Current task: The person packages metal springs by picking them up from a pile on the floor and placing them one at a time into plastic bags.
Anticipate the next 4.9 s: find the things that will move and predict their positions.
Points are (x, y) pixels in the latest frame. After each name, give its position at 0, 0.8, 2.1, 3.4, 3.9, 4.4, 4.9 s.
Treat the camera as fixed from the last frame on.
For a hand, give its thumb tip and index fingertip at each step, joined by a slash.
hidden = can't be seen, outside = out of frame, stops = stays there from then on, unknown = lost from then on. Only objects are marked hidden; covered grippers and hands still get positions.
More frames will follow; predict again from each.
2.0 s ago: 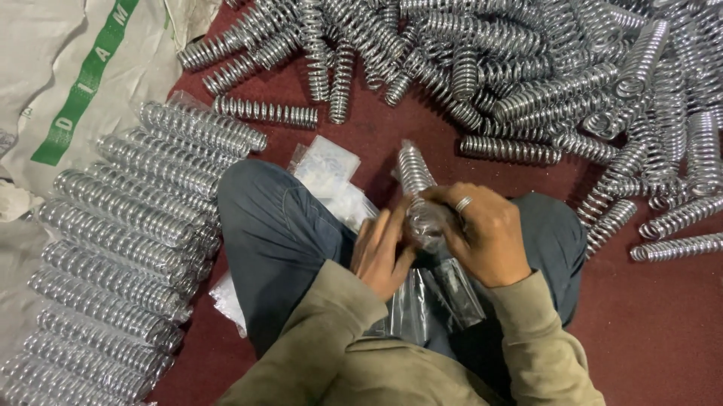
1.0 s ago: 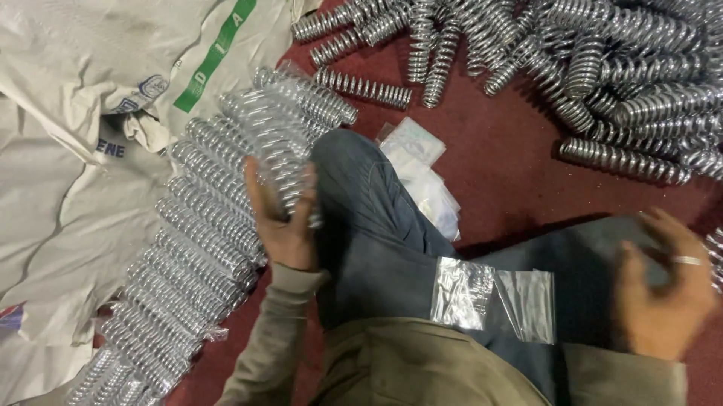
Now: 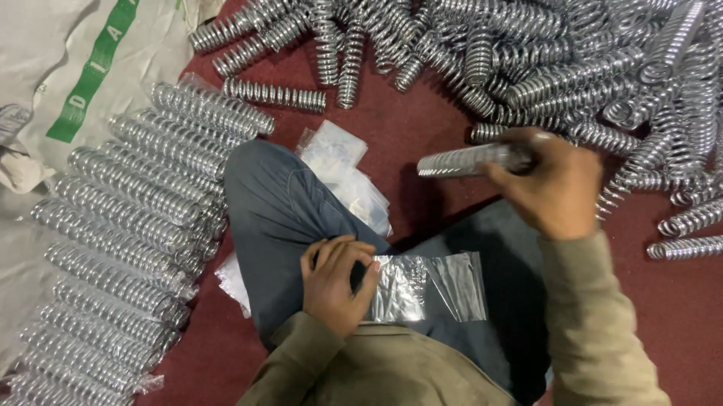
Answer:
metal spring: (472, 161) (423, 177) (430, 178) (417, 197) (423, 198) (127, 239) (109, 227)
metal spring: (628, 176) (628, 176) (628, 176) (628, 176) (628, 176) (627, 186) (626, 192)
clear plastic bag: (427, 288) (360, 272) (431, 181) (419, 200) (423, 198) (127, 239) (109, 227)
left hand: (384, 267)/(371, 264) (289, 248)/(296, 246) (407, 195)/(402, 168) (451, 213)/(440, 221) (430, 247)/(398, 191) (161, 238)/(103, 218) (122, 226)/(53, 215)
right hand: (490, 163)/(503, 140) (439, 262)/(442, 263) (441, 187)/(449, 167) (437, 233)/(437, 184) (444, 205)/(429, 181) (599, 215)/(595, 212) (627, 188)/(620, 190)

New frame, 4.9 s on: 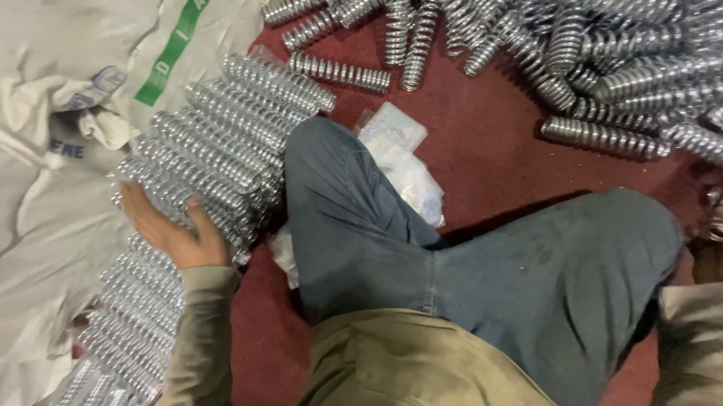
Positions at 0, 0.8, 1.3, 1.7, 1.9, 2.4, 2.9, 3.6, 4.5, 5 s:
metal spring: (714, 214) (501, 154) (506, 161) (506, 161) (506, 161) (491, 161) (482, 183) (503, 200) (144, 148) (168, 168)
clear plastic bag: hidden (391, 56) (494, 273) (469, 261) (492, 212) (490, 175) (472, 183) (502, 202) (144, 148) (168, 168)
left hand: (187, 201)/(129, 186) (368, 54)/(375, 34) (496, 218)/(507, 228) (472, 177)/(481, 195) (486, 140)/(489, 140) (469, 160)/(461, 157) (477, 196)/(487, 169) (528, 211)/(517, 189) (191, 151)/(87, 130) (253, 157)/(214, 130)
right hand: (714, 210)/(704, 211) (472, 153)/(497, 134) (553, 198)/(537, 213) (514, 201)/(512, 209) (536, 141)/(530, 149) (496, 156)/(498, 157) (481, 193)/(483, 165) (495, 222)/(501, 220) (630, 167)/(656, 141) (650, 194)/(655, 166)

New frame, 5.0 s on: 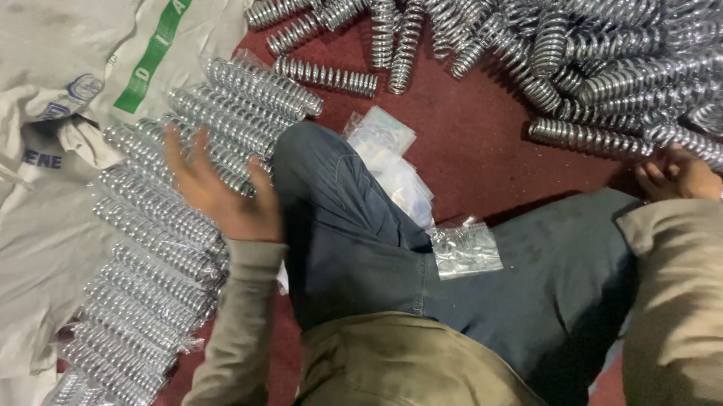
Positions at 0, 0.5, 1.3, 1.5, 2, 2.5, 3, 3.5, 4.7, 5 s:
metal spring: (590, 138) (577, 144) (503, 170) (503, 170) (503, 170) (503, 170) (503, 170) (504, 164) (481, 211) (470, 214)
clear plastic bag: (465, 249) (445, 232) (426, 226) (404, 233) (469, 322) (491, 326) (484, 199) (510, 150) (493, 218) (468, 214)
left hand: (258, 162)/(216, 135) (429, 251)/(416, 259) (409, 210)/(414, 201) (376, 193)/(377, 184) (399, 303)/(418, 300) (491, 265)/(493, 274) (478, 149)/(476, 156) (470, 189)/(481, 156) (505, 229)/(519, 212) (520, 268)/(533, 230)
right hand: (643, 192)/(646, 165) (622, 152)/(630, 162) (480, 209)/(516, 154) (450, 272)/(457, 247) (517, 243)/(506, 250) (537, 241)/(528, 259) (521, 156)/(514, 159) (500, 185)/(506, 171) (506, 222)/(528, 180) (511, 238)/(515, 206)

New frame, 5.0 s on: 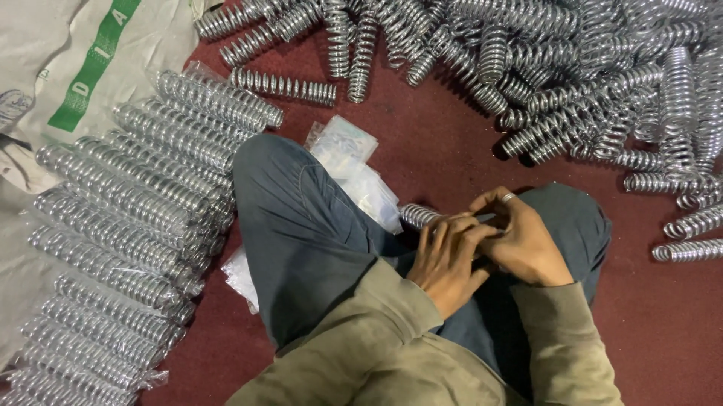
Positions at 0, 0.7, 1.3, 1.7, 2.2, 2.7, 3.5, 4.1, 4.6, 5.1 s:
metal spring: (429, 219) (130, 205) (91, 218) stops
metal spring: (576, 131) (576, 131) (576, 131) (574, 136) (440, 174) (435, 183) (435, 183) (437, 179) (439, 194) (421, 208)
clear plastic bag: (429, 219) (131, 205) (91, 218) stops
clear plastic bag: hidden hidden hidden hidden (320, 108) (450, 233) (428, 285) (433, 148) (454, 179) (434, 227)
left hand: (481, 267)/(489, 230) (196, 210)/(88, 207) (227, 172)/(189, 143) (339, 145)/(319, 128) (311, 112)/(307, 105) (438, 232)/(429, 192) (417, 215)/(427, 223) (410, 172)/(404, 178) (432, 203)/(426, 178) (433, 224)/(438, 177)
right hand: (470, 239)/(471, 207) (489, 203)/(493, 161) (578, 123)/(571, 150) (573, 125)/(560, 140) (419, 189)/(430, 170) (482, 198)/(480, 201) (454, 235)/(448, 236) (432, 179)/(433, 175) (440, 210)/(436, 191) (443, 214)/(430, 210)

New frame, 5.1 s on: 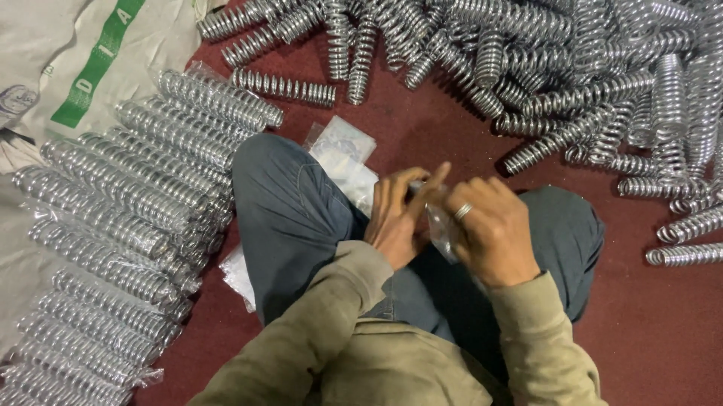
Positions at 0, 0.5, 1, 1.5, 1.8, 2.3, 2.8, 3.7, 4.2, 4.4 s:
metal spring: (427, 203) (437, 237) (152, 208) (84, 205) stops
metal spring: (556, 140) (556, 140) (556, 140) (557, 138) (508, 145) (418, 158) (416, 169) (425, 162) (426, 169) (412, 142)
clear plastic bag: (438, 223) (438, 237) (153, 208) (84, 205) stops
clear plastic bag: hidden hidden hidden hidden hidden (316, 84) (392, 292) (413, 199) (420, 163) (408, 125)
left hand: (438, 220)/(444, 173) (475, 270)/(466, 220) (202, 222)/(92, 199) (120, 226)/(50, 196) (312, 135)/(305, 132) (311, 99)/(309, 98) (373, 233)/(401, 217) (402, 163)/(397, 166) (420, 185)/(409, 183) (424, 178)/(398, 160)
right hand: (449, 209)/(436, 205) (464, 239)/(453, 204) (464, 209)/(471, 175) (528, 137)/(560, 164) (481, 149)/(486, 135) (401, 170)/(425, 132) (437, 206)/(435, 211) (432, 171)/(435, 168) (420, 200)/(430, 172) (401, 214)/(424, 157)

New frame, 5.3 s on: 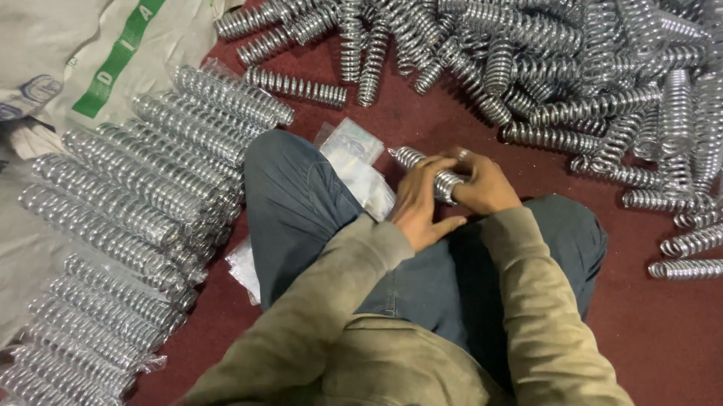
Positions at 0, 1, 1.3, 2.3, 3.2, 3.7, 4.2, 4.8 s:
metal spring: (429, 175) (110, 307) (65, 302) hidden hidden hidden hidden hidden
metal spring: (296, 87) (296, 87) (296, 87) (417, 178) (422, 187) (422, 187) (417, 179) (413, 185)
clear plastic bag: (429, 175) (110, 307) (65, 302) hidden hidden hidden hidden hidden
clear plastic bag: hidden hidden hidden (325, 128) (420, 303) (403, 231) (416, 187) (414, 181)
clear plastic bag: hidden hidden hidden hidden (391, 387) (397, 327) stops
left hand: (456, 214)/(447, 163) (117, 301)/(77, 310) (137, 294)/(80, 286) (305, 122)/(302, 112) (431, 261)/(434, 256) (408, 164)/(407, 149) (401, 190)/(398, 172) (423, 235)/(402, 181)
right hand: (448, 186)/(440, 154) (365, 232)/(360, 212) (322, 146)/(319, 113) (399, 199)/(413, 178) (452, 237)/(450, 245) (444, 166)/(440, 171) (423, 190)/(431, 180) (425, 208)/(414, 198)

